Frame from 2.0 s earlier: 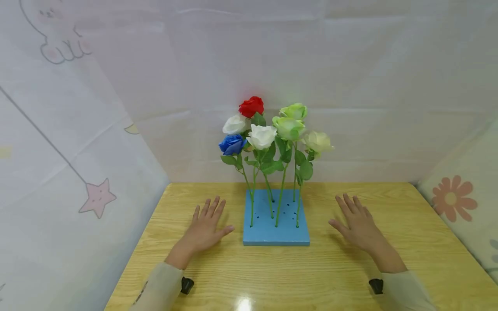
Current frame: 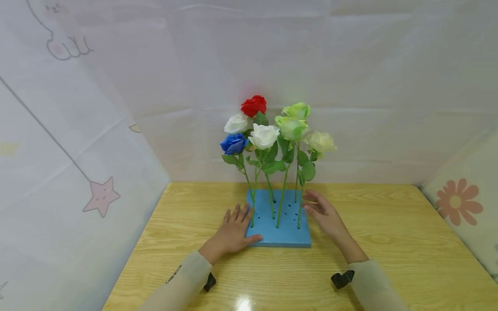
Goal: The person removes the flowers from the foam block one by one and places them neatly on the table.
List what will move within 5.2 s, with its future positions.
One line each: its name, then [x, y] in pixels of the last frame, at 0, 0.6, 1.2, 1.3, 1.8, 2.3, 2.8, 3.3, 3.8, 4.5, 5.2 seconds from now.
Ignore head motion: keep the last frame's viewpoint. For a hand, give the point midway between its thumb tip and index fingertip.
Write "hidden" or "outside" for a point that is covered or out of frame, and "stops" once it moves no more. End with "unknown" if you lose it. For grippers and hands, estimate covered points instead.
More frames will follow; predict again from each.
cream-yellow artificial rose: [305, 178] [305, 178] [305, 178] [305, 178] [305, 177] [311, 173] [321, 171] [334, 172] [343, 176] [346, 189] [338, 198]
right hand: [299, 199] [296, 199] [293, 203] [292, 204] [293, 204] [296, 200] [304, 195] [315, 197] [327, 202] [336, 212] [332, 220]

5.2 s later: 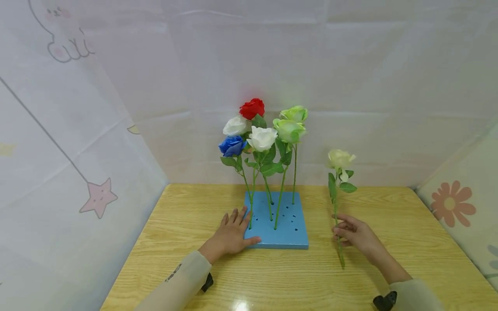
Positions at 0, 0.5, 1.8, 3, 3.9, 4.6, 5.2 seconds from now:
cream-yellow artificial rose: [335, 200] [330, 206] [319, 221] [315, 224] stops
right hand: [329, 222] [322, 226] [314, 236] [315, 237] [314, 225] [308, 216] [301, 210]

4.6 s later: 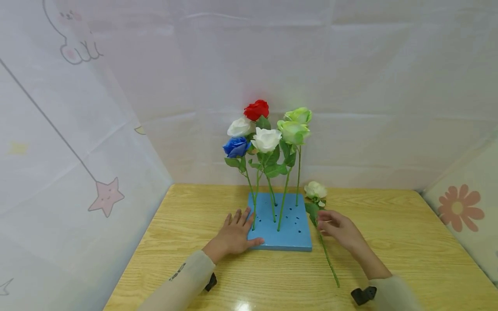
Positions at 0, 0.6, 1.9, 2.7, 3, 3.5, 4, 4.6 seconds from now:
right hand: [311, 217] [305, 212] [291, 206] [284, 204] [282, 203] [279, 202] [275, 202] [274, 203]

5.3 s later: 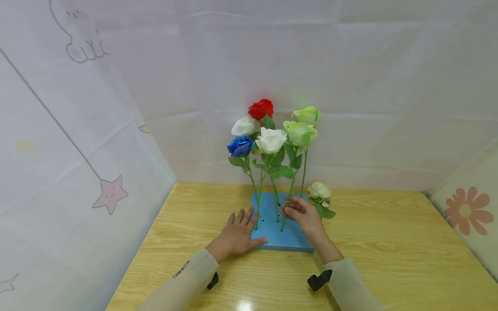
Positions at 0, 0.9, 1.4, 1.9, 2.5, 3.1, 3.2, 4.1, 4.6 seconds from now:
light green artificial rose: [294, 175] [305, 171] [314, 171] [327, 174] [342, 181] [350, 189] [352, 191] [359, 207] [360, 213]
right hand: [278, 204] [285, 198] [295, 198] [310, 203] [327, 206] [339, 212] [340, 214] [350, 228] [354, 231]

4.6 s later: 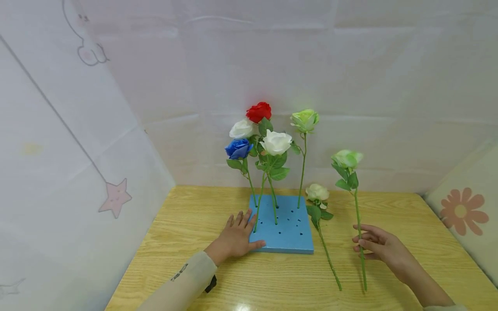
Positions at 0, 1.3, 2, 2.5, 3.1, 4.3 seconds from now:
light green artificial rose: [358, 214] [360, 227] [359, 230] [359, 233] [358, 237] [354, 237]
right hand: [352, 233] [354, 240] [353, 244] stops

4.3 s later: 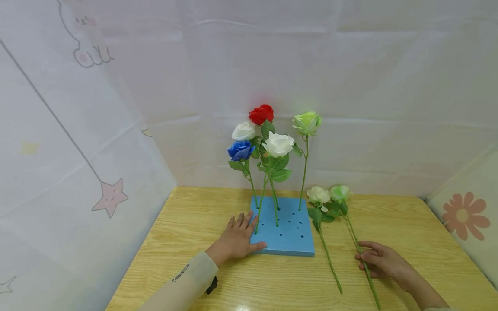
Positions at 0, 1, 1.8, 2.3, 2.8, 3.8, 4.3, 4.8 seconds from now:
right hand: [354, 249] [354, 244] [337, 231] [326, 226] [315, 221] [291, 214] [281, 210] [272, 206]

